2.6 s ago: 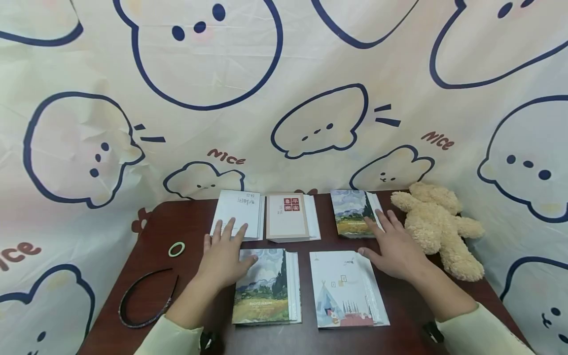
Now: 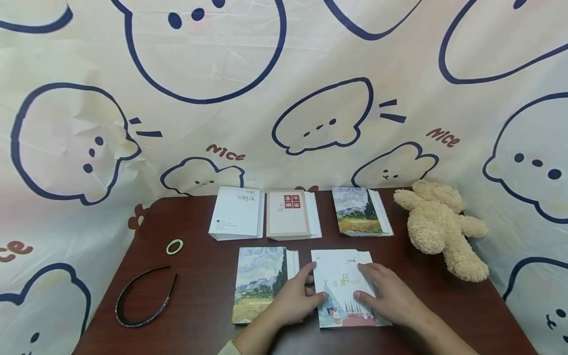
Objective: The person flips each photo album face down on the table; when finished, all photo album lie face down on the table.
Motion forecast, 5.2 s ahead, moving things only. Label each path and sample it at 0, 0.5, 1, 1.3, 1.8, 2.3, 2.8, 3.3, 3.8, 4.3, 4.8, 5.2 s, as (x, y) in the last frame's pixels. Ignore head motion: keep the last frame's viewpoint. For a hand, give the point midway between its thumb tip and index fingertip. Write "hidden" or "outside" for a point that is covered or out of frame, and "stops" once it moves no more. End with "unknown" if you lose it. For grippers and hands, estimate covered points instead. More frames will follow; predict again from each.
white and pale blue illustrated photo album: (350, 287) (346, 285) (341, 281) (340, 278) (337, 276) (330, 274) (328, 271) (329, 271) (336, 270) (343, 270) (349, 272) (353, 273)
left hand: (316, 279) (314, 278) (307, 268) (307, 269) (309, 271) (311, 267) (313, 264) (316, 264) (320, 264) (327, 273) (334, 284) (334, 290)
right hand: (351, 280) (347, 281) (344, 276) (342, 274) (338, 272) (332, 271) (328, 273) (327, 273) (335, 262) (345, 256) (355, 257) (362, 257)

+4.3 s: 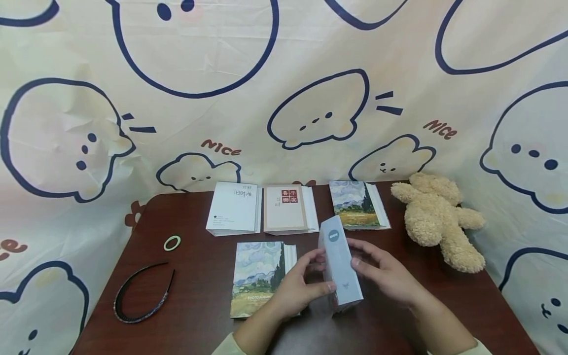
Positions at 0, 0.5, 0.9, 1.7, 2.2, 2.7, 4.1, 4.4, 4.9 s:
white and pale blue illustrated photo album: (340, 264) (346, 266) (350, 267) (359, 270) (359, 273) (354, 274) (346, 275) stops
left hand: (324, 267) (331, 278) (331, 284) (331, 285) (329, 285) (325, 284) (314, 276) (305, 271) (285, 265)
right hand: (342, 251) (352, 252) (358, 251) (376, 255) (378, 258) (374, 266) (360, 265) (351, 262) (329, 261)

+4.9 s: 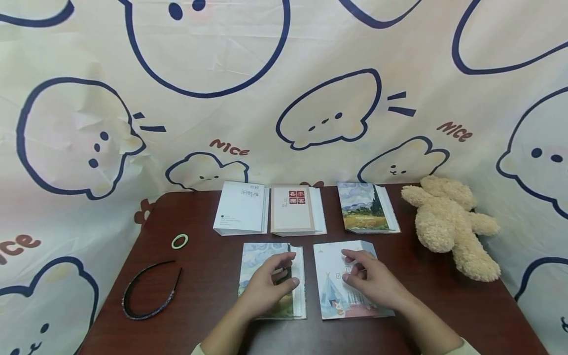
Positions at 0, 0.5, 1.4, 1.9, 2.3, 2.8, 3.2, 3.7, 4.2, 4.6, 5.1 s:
landscape painting photo album with green spine: (272, 280) (272, 280) (271, 280) (270, 280) (269, 281) (263, 281) (259, 280) stops
left hand: (291, 267) (273, 265) (246, 264) (239, 268) (243, 269) (237, 268) (231, 264) (221, 258) (227, 263) (232, 262) (234, 259)
right hand: (336, 264) (320, 266) (288, 276) (282, 279) (280, 281) (274, 283) (272, 283) (268, 283) (263, 282) stops

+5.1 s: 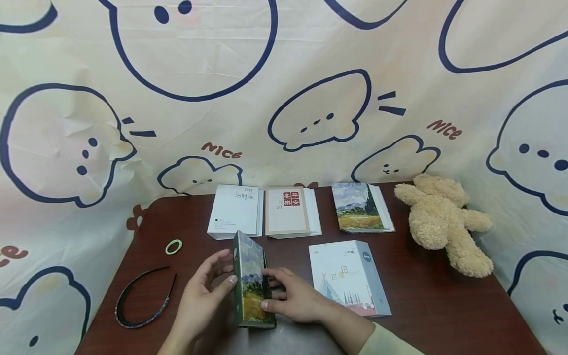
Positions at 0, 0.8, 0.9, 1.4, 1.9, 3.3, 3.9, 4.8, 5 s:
landscape painting photo album with green spine: (253, 281) (261, 278) (262, 278) (275, 276) (288, 276) (291, 280) (282, 283) (270, 287) (267, 287)
left hand: (228, 263) (240, 263) (243, 262) (256, 264) (270, 269) (276, 273) (267, 274) (255, 275) (254, 275)
right hand: (255, 286) (261, 277) (263, 276) (276, 266) (289, 262) (306, 265) (298, 270) (287, 277) (285, 278)

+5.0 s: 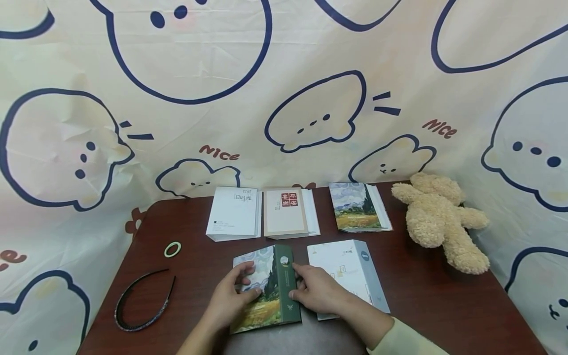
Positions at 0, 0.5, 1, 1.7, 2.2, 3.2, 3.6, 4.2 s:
left hand: (253, 276) (252, 276) (256, 272) (272, 255) (288, 246) (320, 232) (327, 226) (333, 221)
right hand: (284, 279) (283, 281) (283, 282) (293, 274) (308, 255) (349, 221) (358, 216) (366, 213)

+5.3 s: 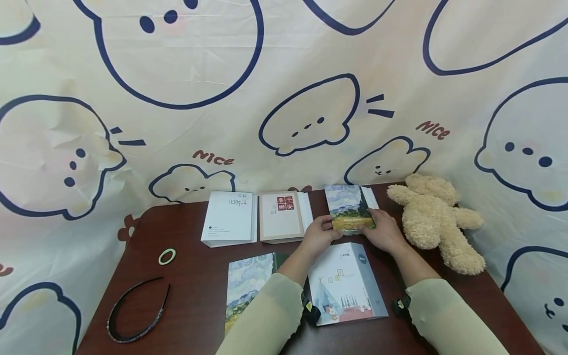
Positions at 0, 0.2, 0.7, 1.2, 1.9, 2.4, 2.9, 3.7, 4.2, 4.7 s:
landscape painting photo album with green spine: (352, 209) (350, 209) (344, 208) (341, 205) (336, 203) (331, 202) (326, 200) (324, 200) (327, 198) (333, 197)
left hand: (332, 224) (329, 224) (325, 222) (323, 220) (319, 216) (317, 214) (316, 211) (317, 208) (323, 208) (328, 208)
right hand: (360, 217) (358, 218) (353, 217) (349, 216) (342, 216) (336, 216) (331, 216) (328, 214) (331, 203) (337, 200)

